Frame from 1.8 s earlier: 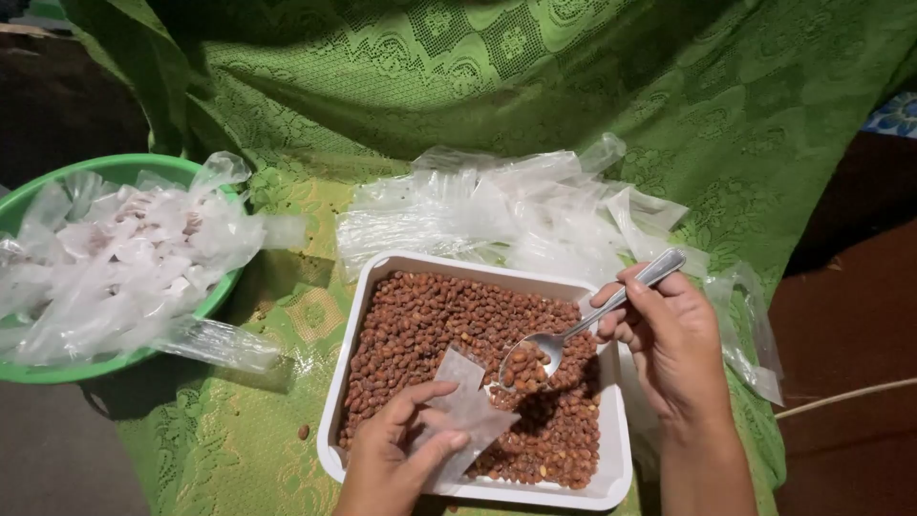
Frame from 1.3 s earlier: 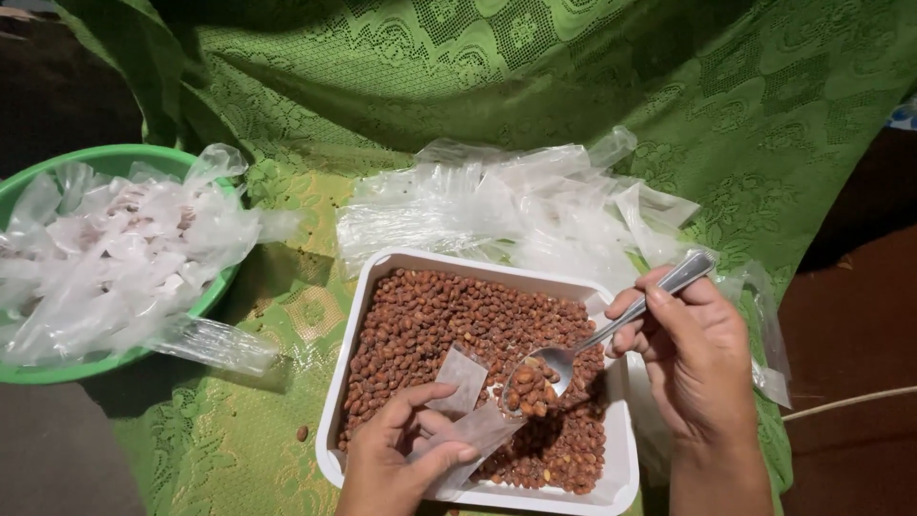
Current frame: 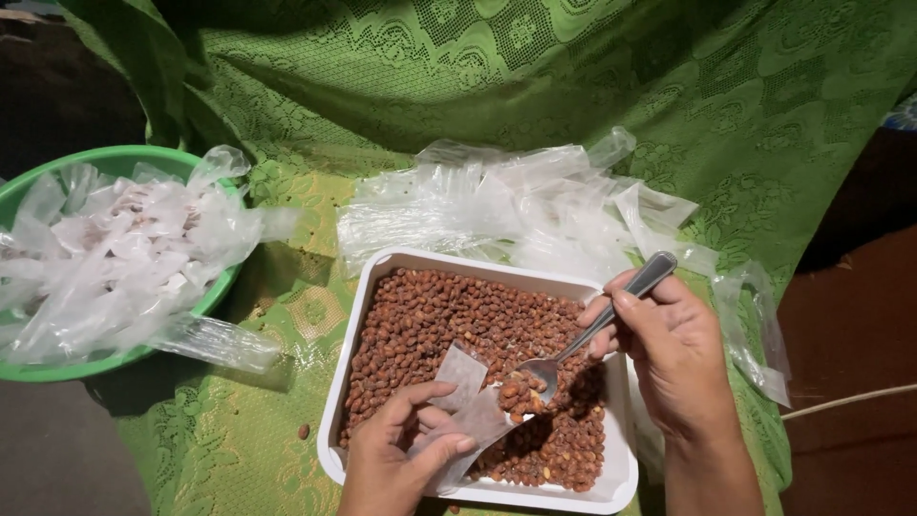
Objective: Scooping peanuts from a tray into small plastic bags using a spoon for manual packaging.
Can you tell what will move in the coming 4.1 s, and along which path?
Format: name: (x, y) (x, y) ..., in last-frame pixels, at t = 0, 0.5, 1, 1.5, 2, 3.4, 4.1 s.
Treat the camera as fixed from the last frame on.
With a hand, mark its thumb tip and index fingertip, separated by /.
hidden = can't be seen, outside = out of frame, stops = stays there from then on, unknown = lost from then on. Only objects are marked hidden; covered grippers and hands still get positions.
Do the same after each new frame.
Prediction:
metal spoon: (585, 337) (561, 389) (547, 386) stops
small clear plastic bag: (467, 419) (448, 408) (444, 419) (522, 355) (530, 346) (509, 381) (512, 368)
left hand: (472, 441)/(454, 389) (472, 448)/(455, 396) (455, 441)/(443, 365) (477, 448)/(444, 358) (503, 403)/(470, 324) (483, 338)/(491, 328) (488, 352)/(496, 352)
right hand: (618, 294)/(607, 291) (561, 390)/(530, 393) (459, 443)/(448, 383) (590, 252)/(581, 254) (547, 295)/(549, 297) (547, 404)/(522, 449) (491, 414)/(491, 444)

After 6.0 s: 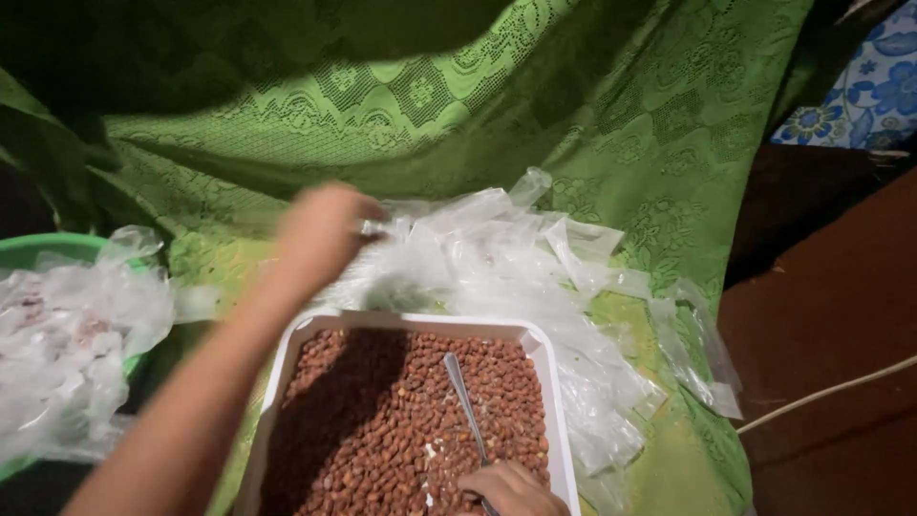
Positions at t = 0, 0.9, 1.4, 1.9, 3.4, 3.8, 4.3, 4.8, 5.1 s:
metal spoon: (473, 427) (473, 427) (473, 427) (473, 427) (469, 345) (471, 341) (459, 355) (443, 357) (446, 359)
small clear plastic bag: hidden (447, 248) (446, 424) (347, 478) (397, 476) (392, 481) (388, 515) stops
left hand: (380, 239)/(386, 225) (432, 242)/(425, 249) outside (354, 452)/(363, 448) (427, 503)/(408, 493) (423, 504)/(423, 469) (424, 506)/(430, 496) (427, 515)/outside (431, 512)/outside

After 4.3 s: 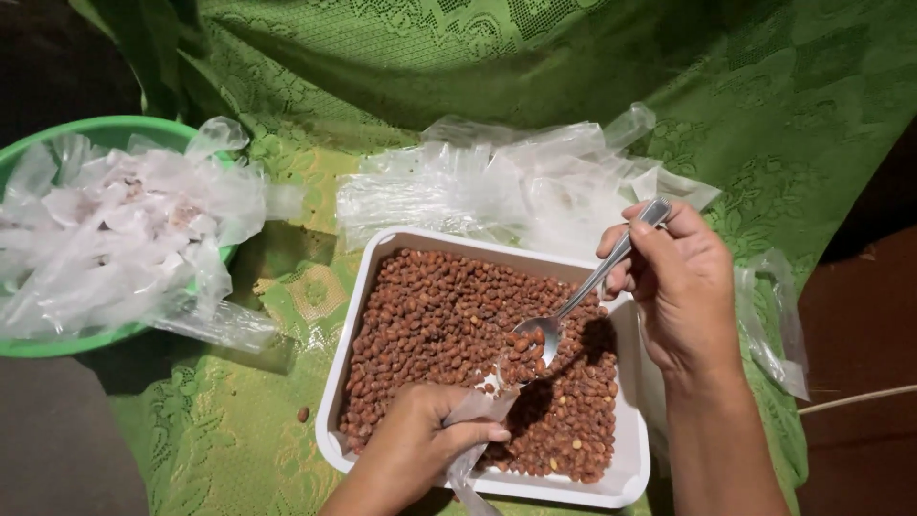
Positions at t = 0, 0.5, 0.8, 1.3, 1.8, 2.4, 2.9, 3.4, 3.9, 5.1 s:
metal spoon: (582, 292) (572, 293) (573, 295) (573, 301) (564, 329) (543, 354) stops
small clear plastic bag: (471, 437) (475, 439) (475, 440) (473, 436) (471, 436) (470, 432) (471, 432) (461, 408) (503, 373) (549, 341)
left hand: (509, 435)/(513, 427) (510, 443)/(495, 449) (512, 441)/(486, 453) (509, 432)/(489, 436) (508, 427)/(506, 413) (491, 409)/(485, 410) (477, 405)/(487, 388) (459, 410)/(482, 378) (505, 401)/(471, 312) (516, 376)/(500, 392)
right hand: (633, 221)/(631, 218) (614, 220)/(614, 216) (612, 222)/(611, 218) (607, 241)/(603, 235) (597, 289)/(583, 283) (491, 400)/(482, 385) (523, 354)/(510, 347) (509, 352)/(501, 351) (511, 340)/(507, 343) (601, 289)/(592, 271)

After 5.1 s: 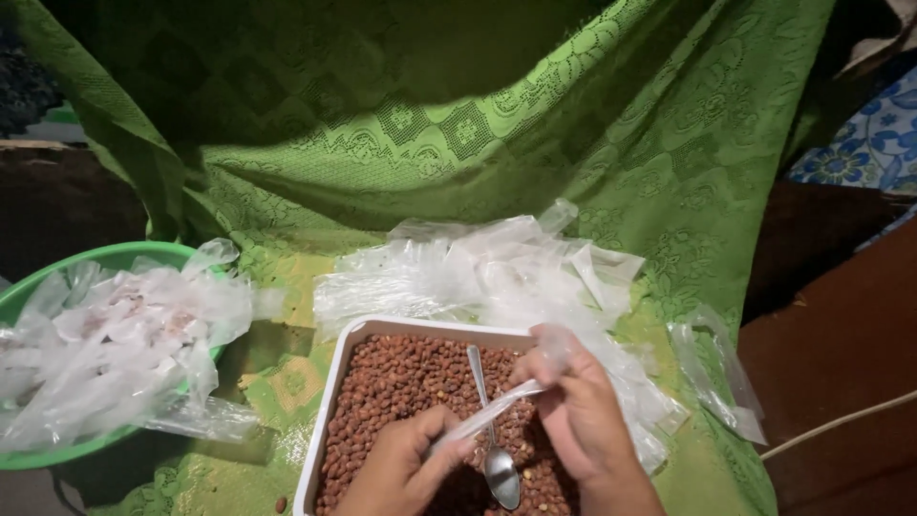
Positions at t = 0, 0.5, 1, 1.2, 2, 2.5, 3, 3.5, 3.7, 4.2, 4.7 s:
metal spoon: (489, 423) (489, 423) (489, 423) (489, 423) (489, 423) (489, 423) (489, 423) (489, 423) (482, 435) (494, 363) (526, 343)
small clear plastic bag: (499, 406) (451, 461) (513, 467) (498, 458) (418, 393) hidden hidden hidden hidden hidden hidden
small clear plastic bag: hidden hidden hidden hidden hidden (594, 264) (476, 409) (446, 411) (443, 412) (438, 413) (451, 424)
left hand: (472, 441)/(460, 458) (441, 420)/(434, 414) (502, 446)/(500, 442) (487, 461)/(490, 461) (372, 385)/(375, 370) (154, 340)/(152, 307) (478, 447)/(464, 339) (431, 412)/(435, 426) (432, 427)/(434, 414) (436, 425)/(431, 428) (440, 425)/(437, 430)
right hand: (536, 354)/(529, 340) (458, 465)/(467, 379) unknown

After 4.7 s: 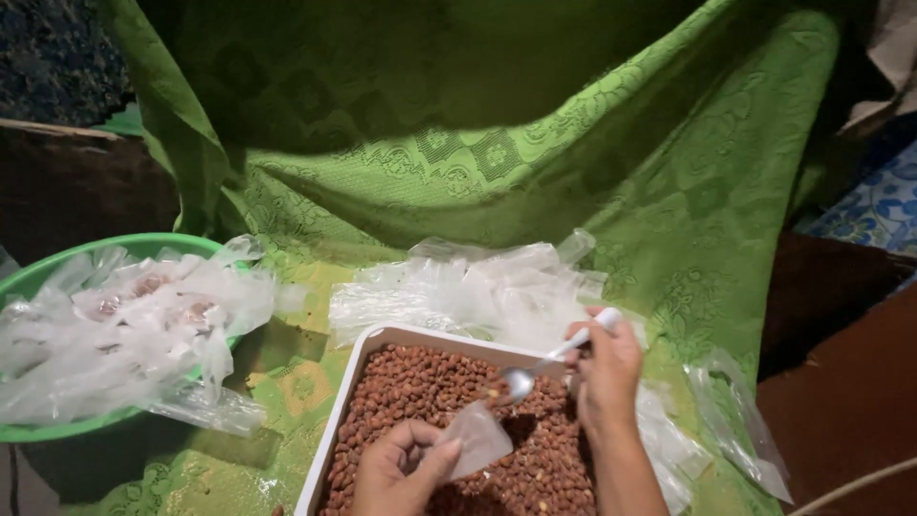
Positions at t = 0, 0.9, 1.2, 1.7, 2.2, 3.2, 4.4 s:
metal spoon: (556, 354) (553, 362) (506, 375) (507, 373) (537, 352) (463, 398) (463, 398)
small clear plastic bag: (467, 444) (466, 445) (456, 437) (452, 448) (447, 453) (522, 415) (507, 450)
left hand: (456, 445)/(452, 450) (449, 439)/(458, 454) (479, 469)/(475, 453) (460, 474)/(475, 449) (471, 471)/(476, 441) (475, 469)/(473, 444) (508, 450)/(514, 453)
right hand: (585, 325)/(585, 309) (604, 310)/(604, 297) (578, 334)/(569, 327) (538, 334)/(533, 328) (586, 298)/(579, 294) (552, 355)/(547, 364) (510, 410)/(514, 418)

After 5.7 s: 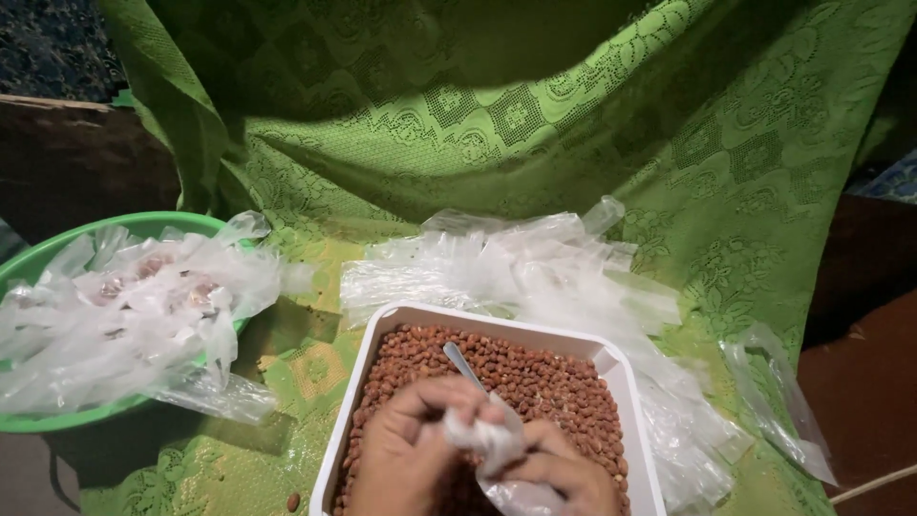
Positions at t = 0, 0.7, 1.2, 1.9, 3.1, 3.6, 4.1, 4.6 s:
metal spoon: (474, 381) (474, 381) (474, 381) (474, 381) (521, 442) (521, 396) (495, 333) (556, 316)
small clear plastic bag: (494, 451) (517, 455) (447, 420) (166, 257) hidden hidden hidden hidden
small clear plastic bag: hidden hidden hidden (514, 278) (439, 371) (435, 397) (441, 399) (443, 393)
left hand: (478, 419)/(476, 415) (495, 471)/(499, 439) (426, 404)/(452, 389) (164, 253)/(169, 231) (436, 391)/(432, 414) (408, 398)/(424, 389) (422, 393)/(432, 392) (422, 383)/(434, 417)
right hand: (494, 510)/(489, 480) (506, 441)/(516, 437) (464, 417)/(438, 366) (512, 281)/(529, 264) (471, 377)/(464, 358) (502, 323)/(493, 309) (522, 298)/(511, 305) (613, 276)/(604, 266)

